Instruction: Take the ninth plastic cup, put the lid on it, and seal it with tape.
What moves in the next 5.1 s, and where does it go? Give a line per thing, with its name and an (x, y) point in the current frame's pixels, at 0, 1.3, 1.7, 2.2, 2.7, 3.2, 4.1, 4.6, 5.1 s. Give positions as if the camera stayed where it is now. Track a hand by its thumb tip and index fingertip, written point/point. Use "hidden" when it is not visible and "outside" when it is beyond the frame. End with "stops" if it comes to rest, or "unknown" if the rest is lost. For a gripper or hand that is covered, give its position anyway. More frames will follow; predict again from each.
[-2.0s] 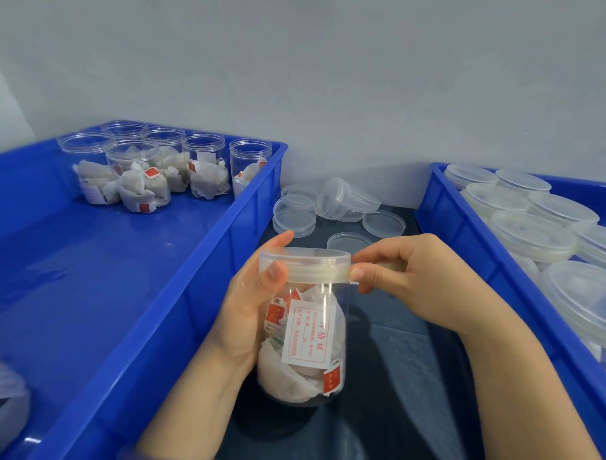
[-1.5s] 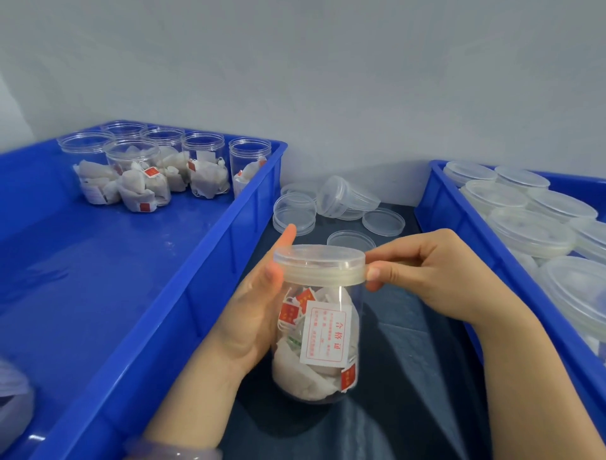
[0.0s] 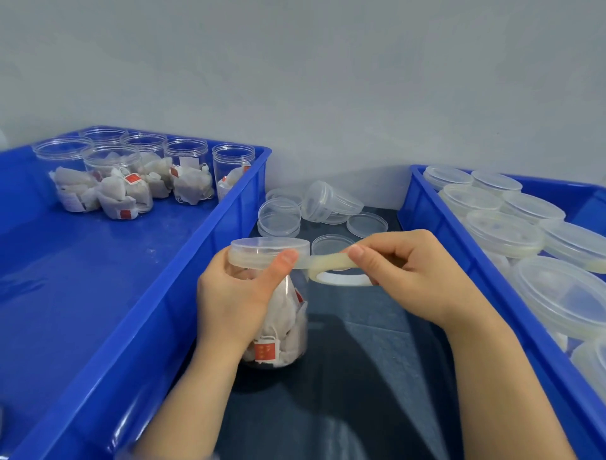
clear lidded plastic cup of tea bags: (272, 304) (281, 324) (292, 323) (279, 306) (277, 310) (279, 313) (285, 321) (288, 305) (260, 294)
roll of clear tape: (348, 269) (362, 275) (378, 275) (347, 272) (351, 267) (354, 265) (360, 270) (359, 274) (341, 255)
left hand: (289, 255)/(269, 250) (291, 280)/(289, 256) (303, 284)/(284, 258) (322, 288)/(267, 244) (302, 282)/(266, 246) (304, 288)/(270, 244) (298, 295)/(273, 245) (329, 297)/(250, 224) (279, 273)/(222, 225)
right hand: (340, 247)/(334, 265) (323, 268)/(316, 272) (334, 276)/(322, 266) (327, 269)/(324, 262) (321, 270)/(332, 277) (324, 266)/(326, 268) (324, 275)/(315, 263) (335, 286)/(319, 271) (357, 314)/(351, 275)

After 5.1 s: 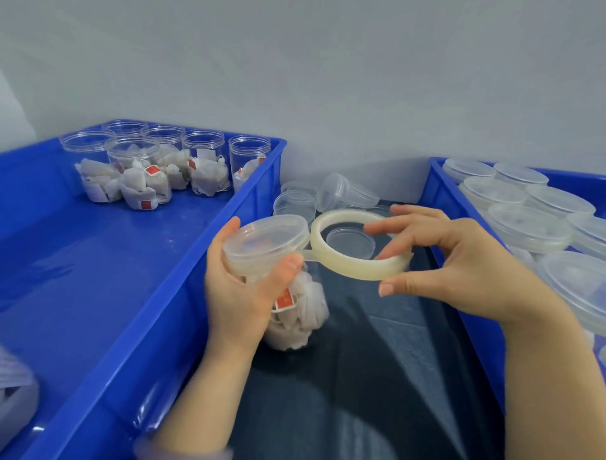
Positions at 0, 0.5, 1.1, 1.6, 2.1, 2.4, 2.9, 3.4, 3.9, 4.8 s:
clear lidded plastic cup of tea bags: (279, 283) (282, 272) (290, 267) (288, 286) (294, 289) (291, 287) (297, 303) (310, 290) (293, 291) (301, 305)
roll of clear tape: (361, 245) (378, 273) (403, 265) (375, 280) (365, 249) (370, 252) (366, 257) (376, 256) (375, 261) (378, 260)
left hand: (298, 263)/(242, 215) (320, 282)/(246, 213) (337, 280)/(260, 211) (315, 271)/(250, 210) (332, 262)/(261, 212) (317, 261)/(261, 214) (320, 275)/(272, 224) (348, 286)/(299, 230) (313, 256)/(283, 236) (323, 279)/(306, 244)
right hand: (376, 304)/(370, 265) (370, 238)/(365, 215) (396, 213)/(417, 210) (360, 243)/(361, 244) (326, 255)/(351, 259) (348, 248)/(361, 264) (333, 256)/(348, 273) (336, 267)/(367, 287) (360, 262)/(375, 281) (337, 262)/(325, 262)

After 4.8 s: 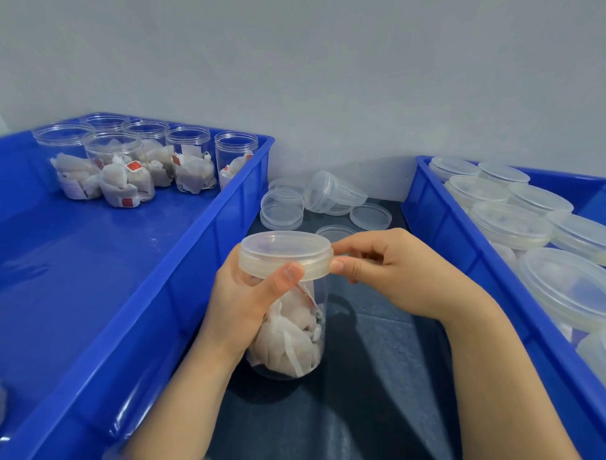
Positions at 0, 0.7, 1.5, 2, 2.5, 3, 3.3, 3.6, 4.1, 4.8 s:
clear lidded plastic cup of tea bags: (286, 304) (280, 294) (267, 296) (286, 301) (278, 294) (278, 293) (275, 292) (277, 293) (281, 296) (304, 315)
roll of clear tape: (365, 258) (350, 272) (393, 261) (337, 290) (342, 274) (337, 297) stops
left hand: (309, 277)/(292, 242) (330, 278)/(266, 231) (270, 245)/(267, 239) (306, 264)/(279, 235) (300, 263)/(260, 226) (301, 263)/(265, 227) (298, 265)/(261, 226) (299, 262)/(261, 226) (306, 273)/(265, 233) (321, 285)/(297, 242)
right hand: (323, 260)/(311, 260) (316, 273)/(320, 280) (365, 260)/(359, 249) (318, 301)/(314, 291) (338, 266)/(334, 274) (332, 266)/(321, 253) (308, 267)/(315, 271) (315, 274)/(315, 271) (322, 264)/(319, 261) (340, 296)/(305, 238)

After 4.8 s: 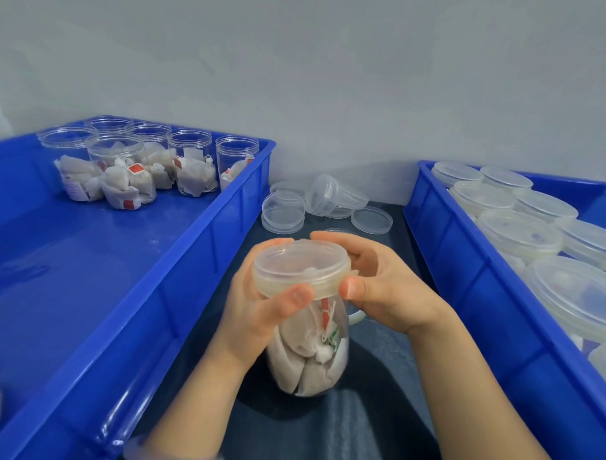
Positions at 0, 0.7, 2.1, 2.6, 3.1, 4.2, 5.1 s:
clear lidded plastic cup of tea bags: (305, 318) (299, 319) (299, 307) (305, 311) (306, 305) (308, 309) outside
left hand: (322, 288)/(298, 244) (316, 287)/(296, 248) (320, 315)/(288, 250) (283, 253)/(285, 218) (271, 242)/(300, 235) (285, 243)/(306, 238) outside
right hand: (341, 298)/(307, 240) (336, 277)/(304, 240) (324, 314)/(304, 246) (344, 222)/(316, 216) (365, 219)/(321, 223) (371, 232)/(321, 243) outside

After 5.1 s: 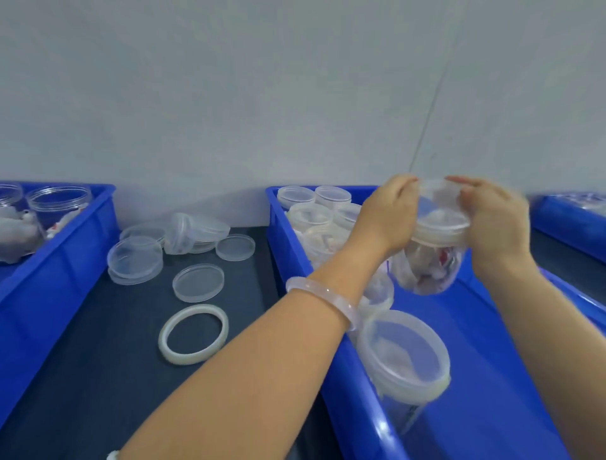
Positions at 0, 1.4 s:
clear lidded plastic cup of tea bags: (433, 237) (402, 285)
left hand: (410, 186)/(423, 192) (366, 255)/(357, 246)
right hand: (462, 198)/(446, 182) (390, 254)/(380, 254)

